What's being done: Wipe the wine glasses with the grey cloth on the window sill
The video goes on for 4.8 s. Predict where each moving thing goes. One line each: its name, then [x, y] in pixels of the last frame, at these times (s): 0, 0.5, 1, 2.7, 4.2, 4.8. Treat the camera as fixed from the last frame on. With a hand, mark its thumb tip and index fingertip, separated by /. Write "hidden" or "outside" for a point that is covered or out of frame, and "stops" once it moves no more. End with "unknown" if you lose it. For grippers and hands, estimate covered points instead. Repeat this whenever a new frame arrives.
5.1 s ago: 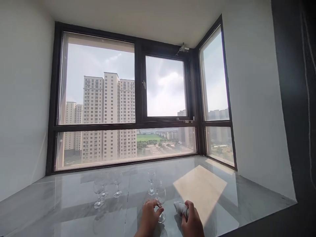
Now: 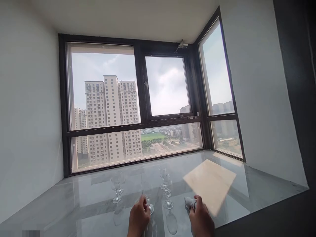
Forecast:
clear wine glass: [148, 196] [153, 179] stops
clear wine glass: [116, 189] [116, 189] [116, 189] [148, 200] [147, 203] [145, 201]
left hand: [145, 206]/[147, 205] [155, 209]/[154, 196] [146, 192]/[146, 185] [137, 208]/[141, 210] [137, 210]/[139, 214] [136, 210]/[138, 213]
right hand: [196, 205]/[194, 199] [196, 206]/[193, 199] [197, 206]/[193, 199] [194, 205]/[194, 199] [195, 205]/[195, 200] [189, 211]/[189, 205]

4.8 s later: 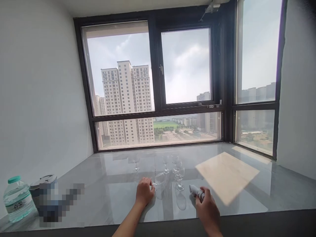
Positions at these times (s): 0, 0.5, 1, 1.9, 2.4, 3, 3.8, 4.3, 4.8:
grey cloth: [197, 192] [169, 184] [194, 192] [195, 188] stops
clear wine glass: [158, 180] [162, 188] [158, 182] [160, 176] [166, 173] stops
clear wine glass: [136, 161] [136, 161] [136, 161] [136, 161] [136, 161] [138, 162] [159, 173] [164, 179] [164, 178]
left hand: [150, 186]/[151, 188] [152, 193]/[153, 196] [152, 183]/[154, 186] [160, 182]/[162, 177] [155, 170]/[155, 174] [139, 166]/[140, 169] [155, 179]/[158, 183] [158, 183]/[159, 187] [158, 183]/[159, 187]
right hand: [199, 195]/[199, 190] [176, 189]/[172, 179] [200, 194]/[198, 185] [203, 193]/[199, 185] [204, 194]/[200, 186] [203, 193]/[200, 186] stops

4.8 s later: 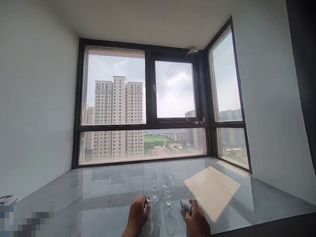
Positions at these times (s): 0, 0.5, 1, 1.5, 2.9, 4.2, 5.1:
grey cloth: [186, 206] [187, 208] [178, 213] [167, 191] [187, 206] stops
clear wine glass: [153, 196] [152, 195] [155, 196] [158, 202] [147, 199] [118, 182] [118, 181]
left hand: [146, 203]/[146, 208] [146, 199]/[148, 200] [149, 204]/[150, 205] [150, 207]/[152, 209] [150, 205]/[148, 212] [123, 197]/[122, 191] [155, 214]/[154, 201]
right hand: [192, 211]/[189, 203] [192, 211]/[189, 204] [183, 220]/[179, 206] [169, 197]/[168, 185] [191, 209]/[190, 201] stops

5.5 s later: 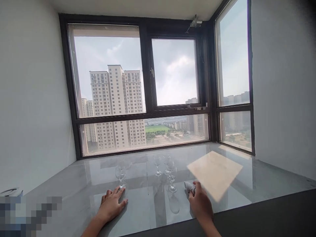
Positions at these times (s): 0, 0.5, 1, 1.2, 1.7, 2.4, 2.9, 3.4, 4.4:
clear wine glass: [171, 178] [171, 178] [171, 179] [159, 188] [116, 189] [107, 188] stops
clear wine glass: [158, 165] [158, 165] [158, 165] [158, 165] [158, 165] [158, 165] [152, 163] [134, 165] [131, 164]
left hand: [126, 199]/[125, 189] [126, 196]/[127, 193] [179, 201]/[176, 187] [164, 218]/[163, 199] [118, 210]/[118, 198] [148, 206]/[148, 196] [158, 179]/[156, 173] [138, 180]/[138, 175] [135, 180]/[134, 174]

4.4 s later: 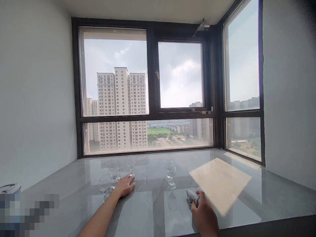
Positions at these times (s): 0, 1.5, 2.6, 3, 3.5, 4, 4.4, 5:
grey cloth: [193, 197] [192, 196] [191, 195] [192, 195] [192, 195] [188, 195] [161, 187] [172, 180]
clear wine glass: [171, 176] [132, 181] stops
clear wine glass: [169, 169] [169, 169] [165, 171] [140, 200] [157, 183] [160, 184] [160, 189] [162, 186]
left hand: [134, 184]/[134, 177] [135, 197]/[134, 187] [170, 188]/[168, 181] [144, 209]/[145, 209] [147, 194]/[151, 191] [152, 191]/[155, 187] [152, 194]/[157, 194] [152, 191]/[156, 190]
right hand: [197, 200]/[195, 194] [197, 199]/[194, 194] [198, 200]/[194, 192] [197, 199]/[194, 193] [197, 199]/[195, 193] [193, 200]/[189, 192] [171, 193]/[162, 180] [170, 180]/[177, 178]

